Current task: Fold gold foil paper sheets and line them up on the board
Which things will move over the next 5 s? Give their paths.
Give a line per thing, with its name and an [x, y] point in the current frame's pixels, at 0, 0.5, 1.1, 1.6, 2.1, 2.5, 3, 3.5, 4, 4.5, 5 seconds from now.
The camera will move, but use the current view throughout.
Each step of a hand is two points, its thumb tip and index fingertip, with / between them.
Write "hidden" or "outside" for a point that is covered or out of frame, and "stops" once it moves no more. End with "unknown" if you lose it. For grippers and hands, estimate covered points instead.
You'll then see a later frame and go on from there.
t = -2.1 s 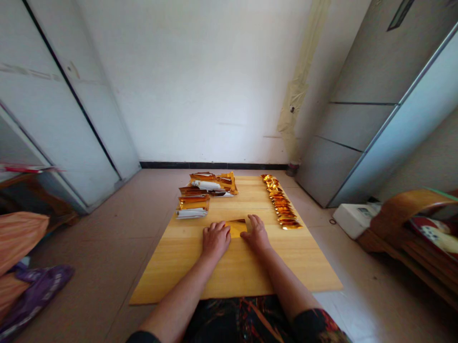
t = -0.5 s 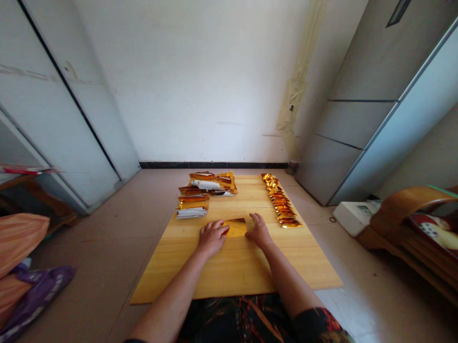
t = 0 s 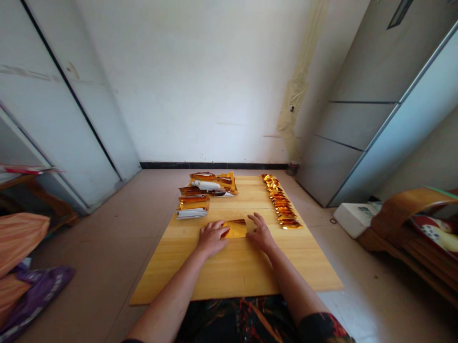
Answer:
left hand: [225, 239]/[230, 228] [228, 237]/[229, 227] [230, 239]/[230, 225] [229, 238]/[229, 224] [227, 234]/[231, 230] [224, 228]/[226, 225] [225, 223]/[222, 227] [226, 224]/[222, 226] [225, 225]/[219, 223] [228, 224]/[229, 225] [227, 231]/[232, 230]
right hand: [251, 234]/[247, 217] [248, 236]/[243, 227] [246, 237]/[242, 223] [246, 233]/[244, 214] [240, 233]/[237, 234] [243, 226]/[240, 228] [242, 222]/[245, 225] [244, 224]/[246, 225] [245, 224]/[247, 224] stops

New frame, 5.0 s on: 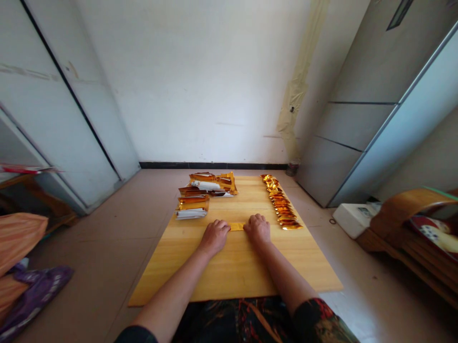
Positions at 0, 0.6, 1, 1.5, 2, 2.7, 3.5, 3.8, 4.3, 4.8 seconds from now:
left hand: [226, 231]/[232, 231] [224, 234]/[230, 232] [222, 236]/[229, 233] [222, 236]/[229, 233] [221, 236]/[228, 233] [223, 229]/[224, 229] [223, 231]/[224, 225] [223, 231]/[223, 222] [221, 228]/[224, 228] [223, 234]/[227, 234]
right hand: [248, 224]/[250, 223] [239, 229]/[234, 228] [229, 230]/[234, 225] [239, 232]/[239, 227] [254, 231]/[252, 227] [239, 231]/[236, 228] [237, 232]/[234, 220] [237, 231]/[233, 224] [236, 227]/[234, 226] [240, 233]/[239, 236]

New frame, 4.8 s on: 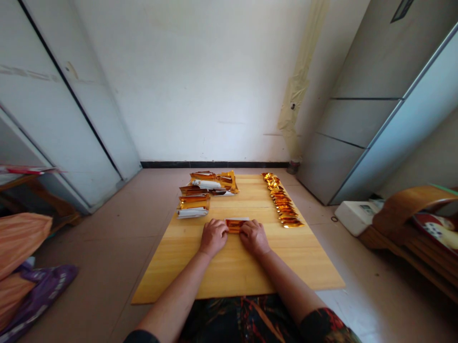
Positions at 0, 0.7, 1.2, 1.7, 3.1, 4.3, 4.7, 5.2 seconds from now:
right hand: [242, 232]/[240, 234] [248, 225]/[249, 228] [249, 225]/[251, 226] [249, 226]/[250, 225] [234, 230]/[243, 221] [246, 227]/[243, 225] [241, 226]/[238, 225] [239, 230]/[239, 224]

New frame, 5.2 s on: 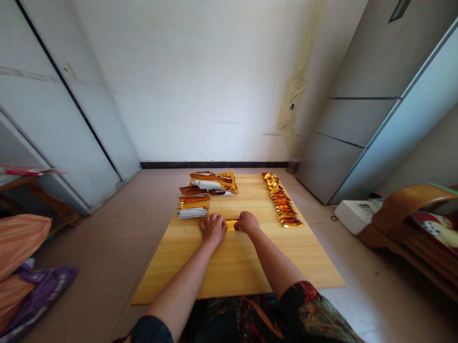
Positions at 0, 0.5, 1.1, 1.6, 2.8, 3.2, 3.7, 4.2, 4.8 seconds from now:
right hand: [238, 229]/[238, 223] [250, 228]/[249, 225] [237, 229]/[237, 228] [235, 232]/[236, 227] [243, 227]/[241, 226] [240, 227]/[240, 230] [253, 224]/[251, 220] [251, 228]/[244, 225] [249, 236]/[247, 235]

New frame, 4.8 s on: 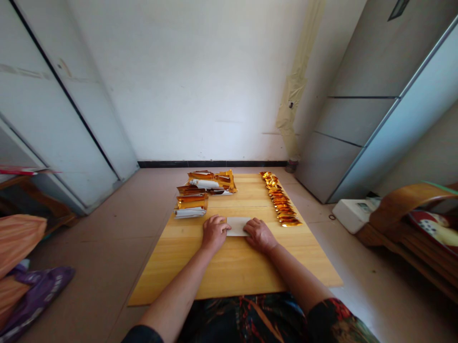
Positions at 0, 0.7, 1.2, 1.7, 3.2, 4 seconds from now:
gold foil paper sheet: [237, 227] [239, 227] [242, 227] [241, 227] [243, 233] [243, 234]
left hand: [223, 229]/[231, 229] [237, 239]/[244, 237] [235, 240]/[243, 238] [234, 240]/[242, 236] stops
right hand: [247, 236]/[245, 234] [241, 243]/[242, 235] [250, 221]/[248, 215] [249, 223]/[242, 214] [251, 237]/[251, 232] [254, 236]/[247, 230]

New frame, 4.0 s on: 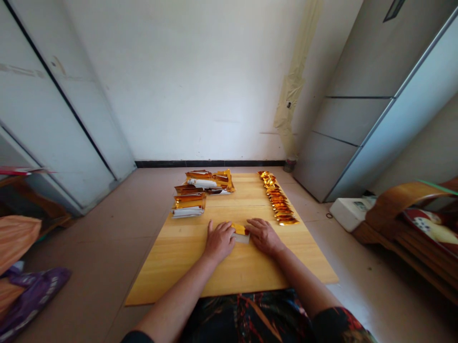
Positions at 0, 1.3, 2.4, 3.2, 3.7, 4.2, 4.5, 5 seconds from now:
right hand: [251, 234]/[244, 229] [245, 236]/[244, 234] [245, 222]/[243, 224] [243, 218]/[237, 213] [236, 219]/[231, 216] [233, 221]/[230, 221] [232, 222]/[230, 221] [236, 225]/[236, 225]

